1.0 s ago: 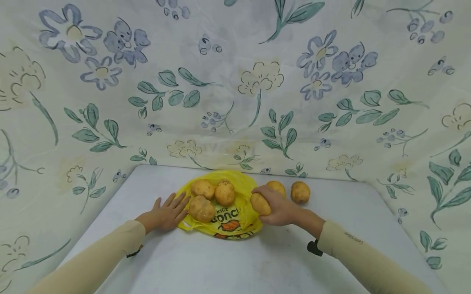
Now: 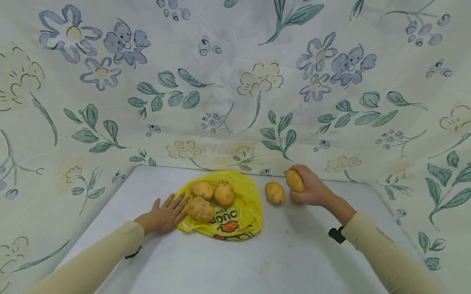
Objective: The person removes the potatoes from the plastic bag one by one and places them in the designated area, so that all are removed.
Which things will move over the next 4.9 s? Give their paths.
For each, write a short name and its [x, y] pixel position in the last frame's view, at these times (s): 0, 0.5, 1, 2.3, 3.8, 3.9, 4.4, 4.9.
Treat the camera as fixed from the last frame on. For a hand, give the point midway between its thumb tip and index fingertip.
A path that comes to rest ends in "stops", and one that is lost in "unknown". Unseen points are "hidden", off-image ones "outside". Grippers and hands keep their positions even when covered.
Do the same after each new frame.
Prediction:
smooth oval potato: [295, 181] [308, 183] [318, 180] [320, 194] [319, 194] [320, 193] [324, 196] [324, 196]
right hand: [277, 180] [291, 182] [300, 179] [303, 194] [308, 192] [311, 189] [322, 175] [296, 174]

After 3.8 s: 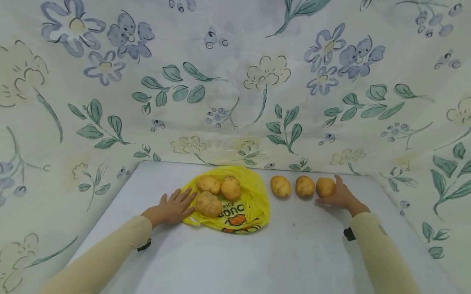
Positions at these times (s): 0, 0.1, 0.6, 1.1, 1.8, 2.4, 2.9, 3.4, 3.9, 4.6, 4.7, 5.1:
right hand: [313, 186] [316, 183] [328, 169] [302, 169] [274, 176] [259, 176] [234, 180] [215, 185] [200, 193] [185, 207] [183, 209] [182, 214]

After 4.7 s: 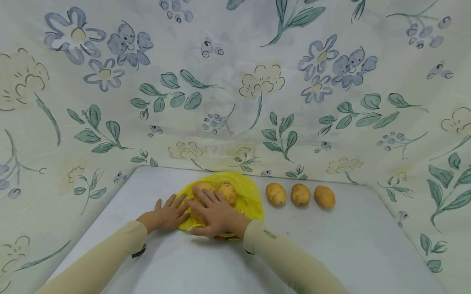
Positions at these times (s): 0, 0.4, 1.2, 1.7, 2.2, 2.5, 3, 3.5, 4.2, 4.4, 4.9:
large brownish potato: [199, 212] hidden hidden [207, 215] [208, 219] [211, 221] [213, 226] [223, 233] [239, 216] [252, 207] [277, 203]
right hand: [177, 214] [175, 219] [179, 224] [184, 219] [184, 220] [189, 222] [191, 228] [204, 233] [220, 216] [229, 207] [256, 202]

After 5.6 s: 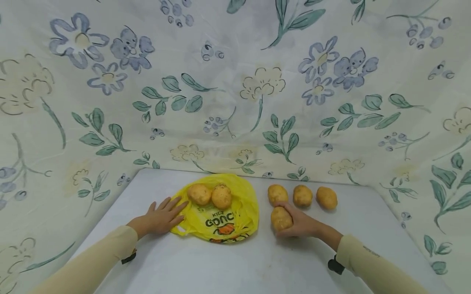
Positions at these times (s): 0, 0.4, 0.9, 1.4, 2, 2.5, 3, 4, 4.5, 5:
right hand: [263, 217] [260, 219] [260, 217] [262, 218] [261, 221] [260, 220] [261, 218] [279, 203] [277, 195] [267, 192]

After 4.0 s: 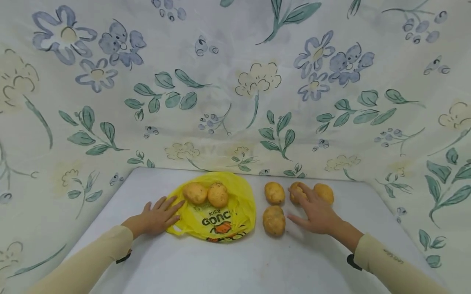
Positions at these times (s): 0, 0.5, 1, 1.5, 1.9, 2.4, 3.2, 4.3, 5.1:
right hand: [275, 201] [273, 193] [264, 190] [259, 189] [249, 187] [233, 179] unknown

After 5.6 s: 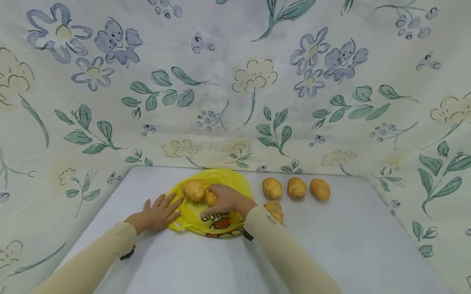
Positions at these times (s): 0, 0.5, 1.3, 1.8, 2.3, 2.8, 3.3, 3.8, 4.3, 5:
round speckled potato: [212, 198] [211, 204] [211, 207] [213, 200] [219, 191] [250, 177] [273, 182] [284, 186] [293, 191] [297, 205]
right hand: [193, 200] [193, 204] [195, 208] [198, 204] [203, 194] [232, 178] [255, 181] [267, 185] [275, 189] [281, 203]

